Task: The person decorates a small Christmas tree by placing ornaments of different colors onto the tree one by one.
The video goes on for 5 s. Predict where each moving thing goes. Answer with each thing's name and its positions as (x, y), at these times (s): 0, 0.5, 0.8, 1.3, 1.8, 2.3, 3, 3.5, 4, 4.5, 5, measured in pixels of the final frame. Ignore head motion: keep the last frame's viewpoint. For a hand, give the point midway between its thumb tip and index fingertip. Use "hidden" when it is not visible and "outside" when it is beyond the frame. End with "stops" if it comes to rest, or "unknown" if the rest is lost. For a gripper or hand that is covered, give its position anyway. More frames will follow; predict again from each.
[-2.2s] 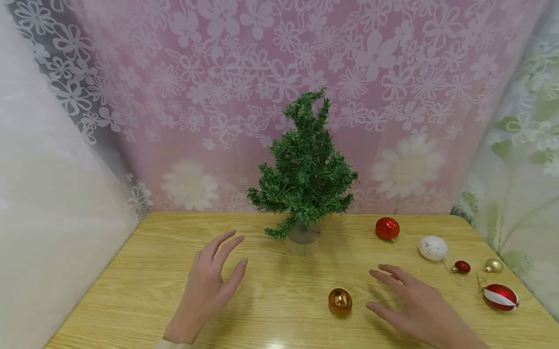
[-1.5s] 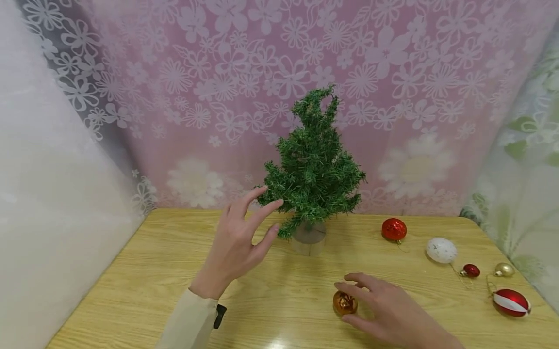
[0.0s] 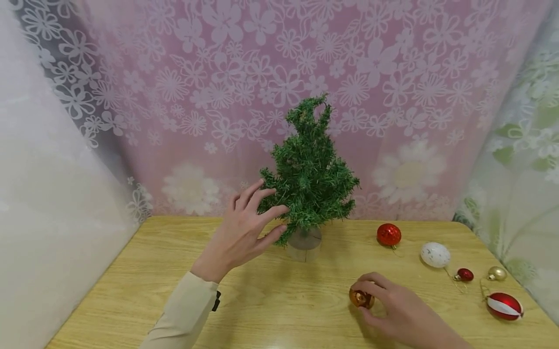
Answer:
shiny orange-gold ball ornament: (361, 297) (372, 273) (376, 268) (373, 262) (367, 255) (353, 252) (350, 256) (345, 263) (345, 268) (348, 281) (357, 278)
left hand: (292, 220) (293, 221) (293, 222) (293, 221) (294, 217) (294, 215) (306, 240) (315, 255) (312, 255) (317, 254) (322, 259)
right hand: (358, 302) (377, 275) (381, 270) (379, 271) (374, 268) (362, 262) (357, 264) (352, 270) (348, 268) (349, 272) (338, 269)

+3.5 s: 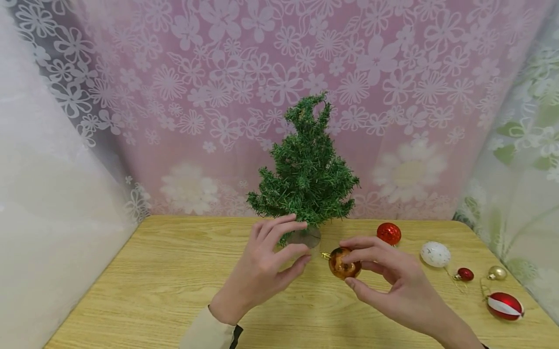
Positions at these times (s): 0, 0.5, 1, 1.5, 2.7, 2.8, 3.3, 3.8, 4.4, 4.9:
shiny orange-gold ball ornament: (344, 263) (345, 268) (349, 281) (358, 278) (322, 263) (318, 254) (307, 233) (302, 220) (301, 223) (299, 228)
left hand: (314, 255) (311, 256) (316, 254) (321, 259) (313, 240) (311, 233) (304, 206) (301, 187) (303, 194) (304, 192)
right hand: (351, 270) (348, 269) (348, 273) (338, 269) (335, 240) (333, 232) (323, 206) (315, 188) (315, 195) (317, 200)

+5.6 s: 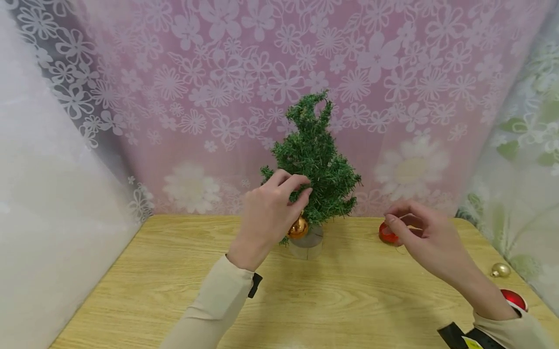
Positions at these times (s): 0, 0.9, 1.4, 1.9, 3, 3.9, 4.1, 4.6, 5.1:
white speckled ball ornament: (439, 250) (439, 250) (439, 250) (439, 250) (438, 253) (434, 253) (433, 252) (428, 249) (417, 245)
left hand: (315, 187) (300, 189) (287, 187) (278, 184) (282, 182) (298, 191) (300, 197) stops
right hand: (388, 218) (451, 237) (484, 245) (465, 254) (436, 256) (432, 256) (432, 254) (436, 251) (431, 246)

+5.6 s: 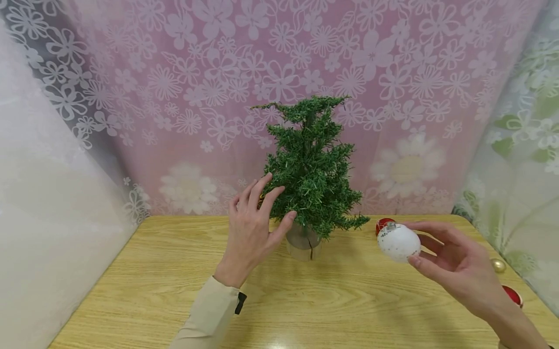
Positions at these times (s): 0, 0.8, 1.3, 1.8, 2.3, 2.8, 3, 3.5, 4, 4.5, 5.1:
white speckled ball ornament: (399, 242) (375, 249) (366, 254) (356, 260) (353, 263) (352, 265) (352, 267) (357, 270) (361, 271) (364, 272) (372, 268)
left hand: (294, 200) (304, 210) (327, 234) (336, 250) (339, 257) (334, 256) (330, 254) (329, 253) (324, 249) (330, 250) (333, 254)
right hand: (414, 244) (390, 253) (380, 258) (369, 263) (364, 265) (364, 267) (362, 267) (364, 266) (363, 269) (360, 266) (357, 263)

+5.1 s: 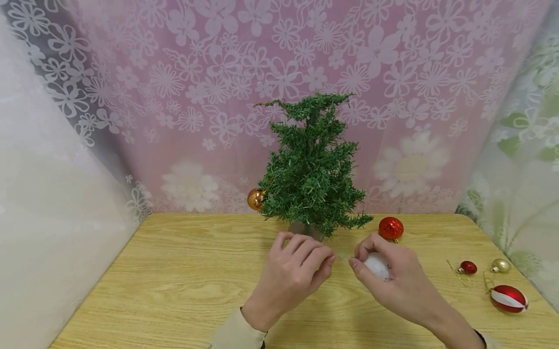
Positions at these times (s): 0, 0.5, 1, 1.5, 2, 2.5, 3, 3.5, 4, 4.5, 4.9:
white speckled ball ornament: (376, 268) (372, 272) (371, 269) (363, 271) (328, 268) (322, 248) (315, 227) (312, 219) (311, 225) stops
left hand: (336, 254) (338, 256) (338, 258) (329, 251) (323, 239) (321, 223) (312, 197) (311, 188) (315, 198) (318, 193) (324, 192)
right hand: (360, 262) (355, 267) (354, 263) (350, 256) (343, 242) (342, 226) (333, 198) (327, 185) (327, 195) (344, 204) (396, 208)

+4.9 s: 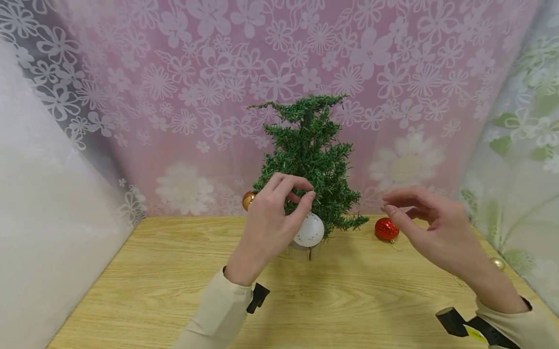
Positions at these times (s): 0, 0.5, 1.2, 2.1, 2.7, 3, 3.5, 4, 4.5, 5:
small dark red ball ornament: (463, 267) (463, 267) (463, 267) (462, 263) (460, 254) (454, 249) (441, 248) (428, 250) (413, 251) (401, 252)
left hand: (318, 193) (319, 194) (314, 195) (283, 191) (271, 188) (267, 186) (257, 181) (259, 184) (276, 208) (294, 224)
right hand: (391, 208) (446, 218) (454, 254) (455, 264) (449, 256) (446, 253) (431, 250) (419, 253) (403, 254) (392, 257)

